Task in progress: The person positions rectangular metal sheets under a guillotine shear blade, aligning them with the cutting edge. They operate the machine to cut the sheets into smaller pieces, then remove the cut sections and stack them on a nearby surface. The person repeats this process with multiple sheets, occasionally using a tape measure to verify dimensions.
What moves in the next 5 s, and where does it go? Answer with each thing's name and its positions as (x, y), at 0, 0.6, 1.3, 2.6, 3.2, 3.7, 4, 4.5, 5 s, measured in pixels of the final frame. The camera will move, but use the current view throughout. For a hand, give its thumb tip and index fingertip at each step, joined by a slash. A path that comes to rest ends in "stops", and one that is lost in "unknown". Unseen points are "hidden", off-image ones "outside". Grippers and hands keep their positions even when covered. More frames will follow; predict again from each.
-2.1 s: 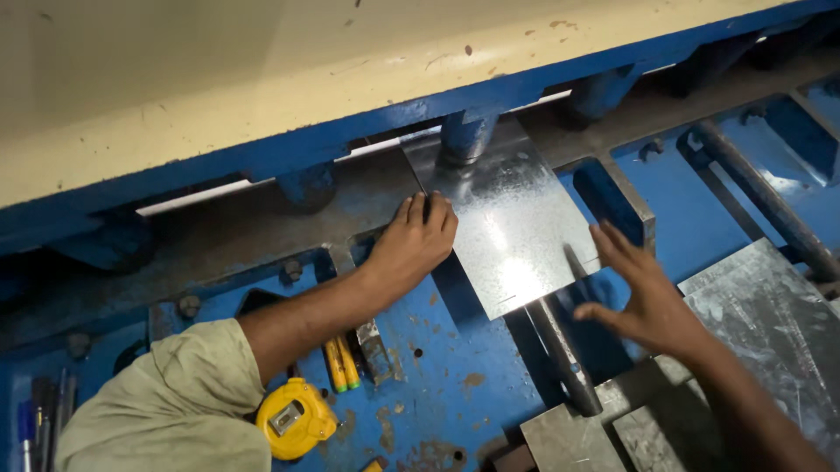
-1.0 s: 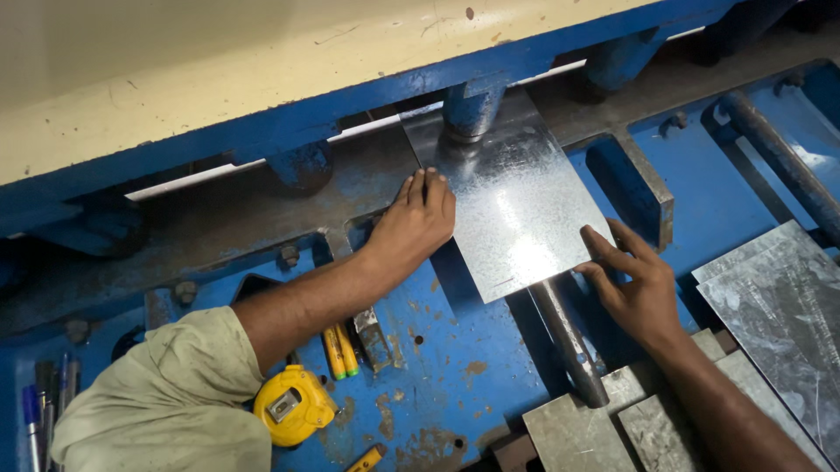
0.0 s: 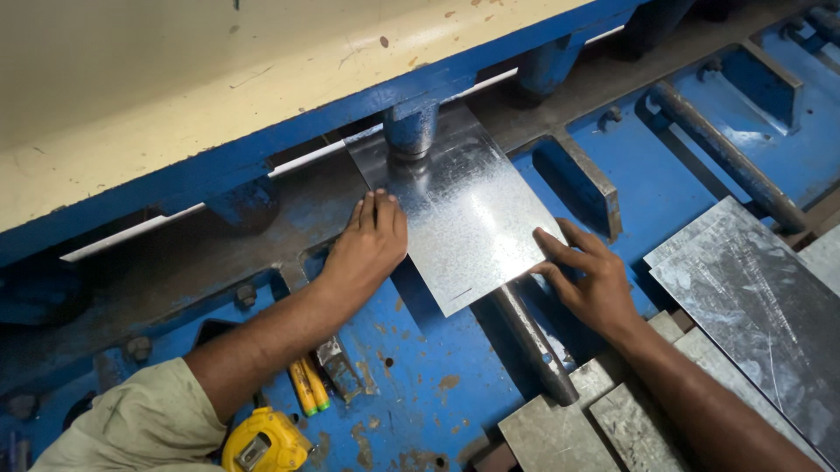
small shiny rectangular metal sheet: (455, 207) (453, 206) (454, 205) (457, 207) (455, 207) (454, 207) (447, 204) (479, 206) (464, 201)
left hand: (384, 222)/(389, 198) (384, 219)/(386, 197) (386, 221)/(386, 197) (389, 226)/(391, 198) (386, 226)/(388, 199) (400, 241)/(389, 200) (458, 316)/(419, 238) (388, 247)/(380, 226) (381, 221)/(384, 208)
right hand: (538, 270)/(538, 236) (537, 272)/(538, 236) (541, 269)/(542, 233) (539, 273)/(540, 235) (539, 272)/(538, 234) (536, 274)/(539, 236) (526, 279)/(530, 232) (552, 289)/(548, 226) (531, 319)/(526, 263)

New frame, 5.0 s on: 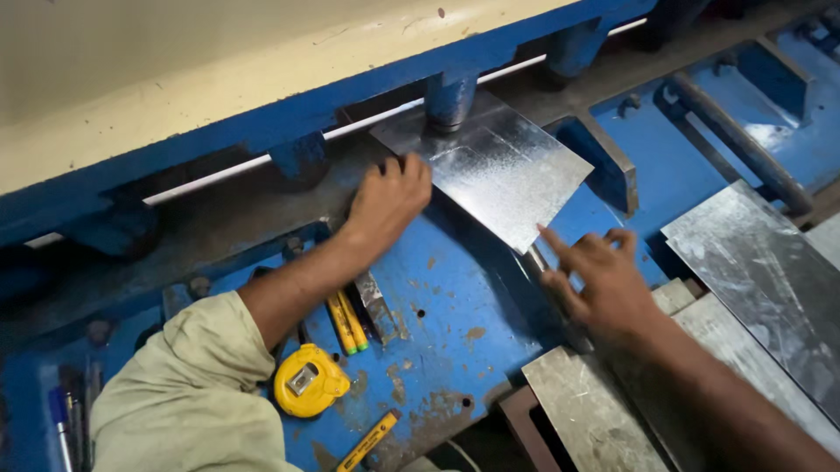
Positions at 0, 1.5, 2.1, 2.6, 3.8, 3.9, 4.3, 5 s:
right hand: (548, 279)/(544, 230) (560, 223)/(559, 188) stops

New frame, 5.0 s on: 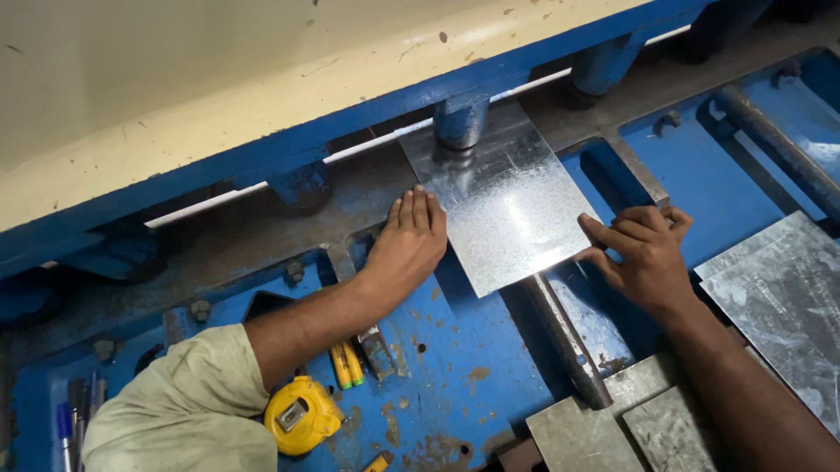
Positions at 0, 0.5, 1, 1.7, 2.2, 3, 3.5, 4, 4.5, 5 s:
small shiny rectangular metal sheet: (497, 195) (498, 195) (500, 197) (494, 192) (501, 227) (601, 358) (591, 332) (590, 327) (599, 314) (609, 315)
yellow tape measure: (302, 416) (302, 416) (302, 416) (302, 416) (297, 423) (716, 435) outside outside outside outside
left hand: (428, 228)/(428, 195) (427, 227)/(428, 196) (427, 229)/(428, 197) (414, 268)/(412, 257) (279, 459)/(309, 394) outside/(733, 406) (489, 299)/(463, 304) (484, 306)/(477, 304) (484, 275)/(486, 270) (490, 290)/(493, 279)
right hand: (584, 255)/(583, 221) (581, 256)/(585, 222) (581, 259)/(585, 222) (542, 243)/(559, 226) (483, 288)/(490, 283) (685, 444)/(698, 330) (743, 443)/(742, 438) (720, 450)/(742, 443) (717, 469)/outside outside

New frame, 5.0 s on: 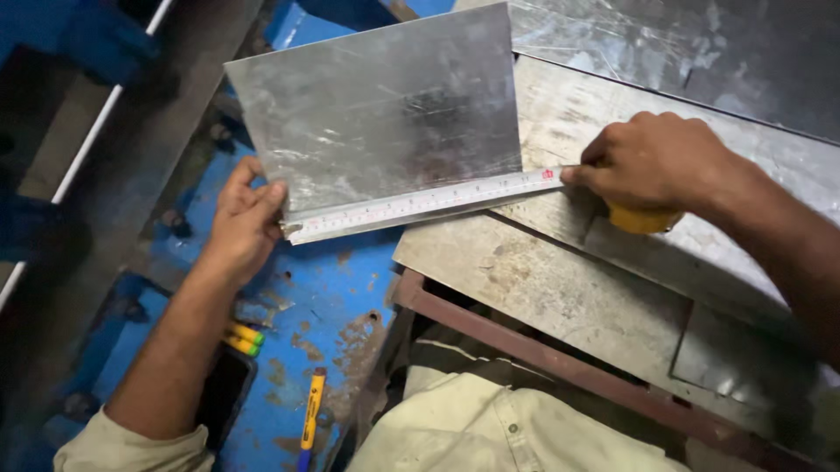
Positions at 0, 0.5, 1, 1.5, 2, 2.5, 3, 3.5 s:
small shiny rectangular metal sheet: (388, 125) (380, 123) (377, 140) (393, 140) (388, 137) (386, 145) (401, 139) (389, 135)
yellow tape measure: (644, 206) (639, 214) (649, 176) (669, 67) (666, 46) (658, 93) (664, 205) (658, 207)
left hand: (280, 186)/(276, 175) (280, 183)/(275, 176) (277, 200)/(273, 180) (286, 186)/(286, 167) (283, 185)/(284, 184) (287, 193)/(288, 182) stops
right hand: (576, 180)/(594, 169) (571, 184)/(586, 174) (574, 153)/(578, 154) (568, 54)/(601, 52) (570, 34)/(598, 25) (573, 88)/(589, 86) (573, 191)/(594, 198) (569, 188)/(590, 184)

